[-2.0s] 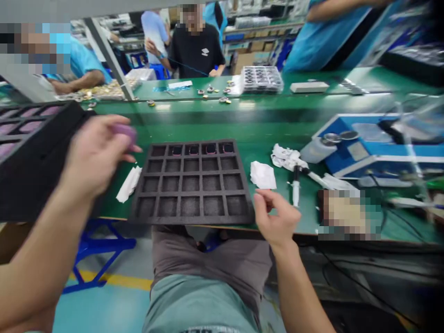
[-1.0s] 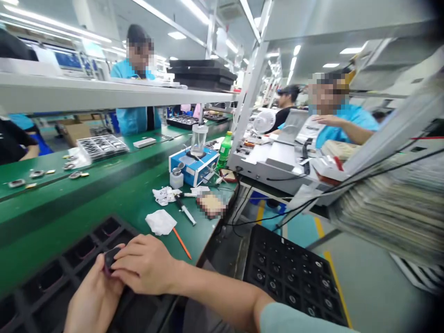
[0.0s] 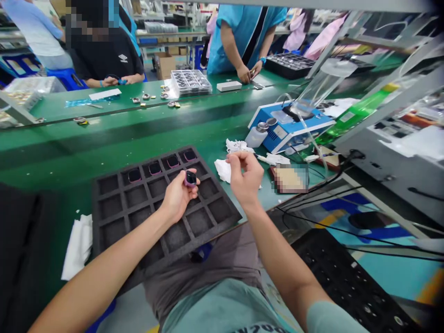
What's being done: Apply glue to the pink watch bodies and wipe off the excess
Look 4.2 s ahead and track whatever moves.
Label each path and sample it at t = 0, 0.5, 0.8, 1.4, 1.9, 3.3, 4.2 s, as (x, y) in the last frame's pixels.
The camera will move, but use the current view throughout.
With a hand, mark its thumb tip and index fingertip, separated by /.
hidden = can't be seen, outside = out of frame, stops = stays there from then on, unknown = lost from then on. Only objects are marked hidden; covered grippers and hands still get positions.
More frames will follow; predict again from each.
pink watch body: (191, 178) (191, 172) (194, 173) (196, 175) (198, 171) (202, 179) (202, 179)
black glue syringe with white plunger: (255, 171) (256, 171) (256, 171) (280, 134) (265, 129) (243, 145) (240, 146)
left hand: (184, 171)/(195, 171) (186, 166)/(194, 162) (190, 167)/(197, 164) (192, 170)/(195, 166) (208, 180)/(195, 164) (206, 190)/(200, 174) (206, 190)/(200, 174)
right hand: (231, 157)/(226, 162) (240, 172)/(238, 170) (261, 185)/(262, 178) (284, 138)/(286, 130) (266, 122)/(260, 126) (275, 121)/(249, 149) (254, 126)/(249, 149)

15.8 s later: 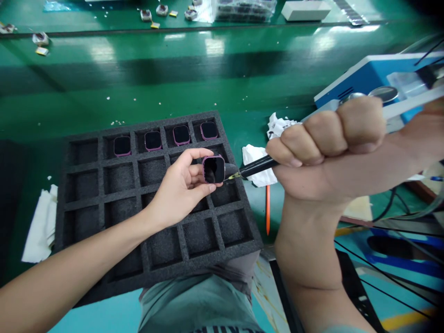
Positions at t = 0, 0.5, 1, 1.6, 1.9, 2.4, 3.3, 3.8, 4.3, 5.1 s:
pink watch body: (214, 169) (214, 169) (214, 169) (214, 170) (218, 176) stops
black glue syringe with white plunger: (331, 134) (335, 133) (335, 132) (339, 130) (345, 131) (333, 132) (334, 132) (335, 131) (339, 130) (341, 128)
left hand: (220, 188)/(212, 159) (220, 188)/(212, 159) (220, 189)/(212, 159) (220, 189)/(213, 159) (221, 195)/(216, 165) (221, 195)/(220, 166) (221, 195)/(219, 167) (221, 196)/(220, 167) (222, 194)/(219, 166) (221, 194)/(216, 166)
right hand: outside/(348, 150) outside/(353, 145) outside/(356, 147) outside/(363, 142) outside/(355, 145) unknown

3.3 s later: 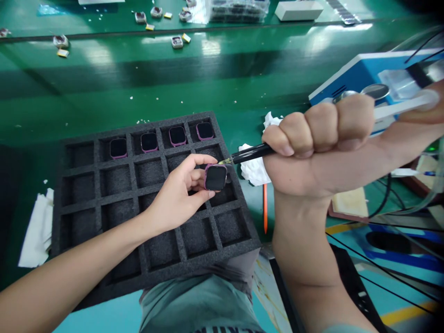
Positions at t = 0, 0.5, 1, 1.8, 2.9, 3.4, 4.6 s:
black glue syringe with white plunger: (324, 130) (324, 130) (328, 129) (330, 127) stops

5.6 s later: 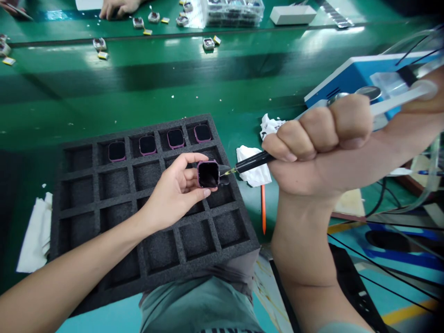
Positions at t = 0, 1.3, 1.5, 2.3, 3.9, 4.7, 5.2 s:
pink watch body: (208, 174) (211, 177) (212, 178) (212, 179) (212, 180) (207, 169) (200, 182)
black glue syringe with white plunger: (323, 132) (310, 140) (310, 138) (302, 137) (304, 136) (326, 119) (335, 113)
left hand: (215, 194)/(207, 164) (215, 196)/(210, 167) (215, 197)/(211, 168) (214, 197)/(211, 169) (214, 198)/(211, 170) (212, 182)/(205, 155) (208, 181)/(207, 167)

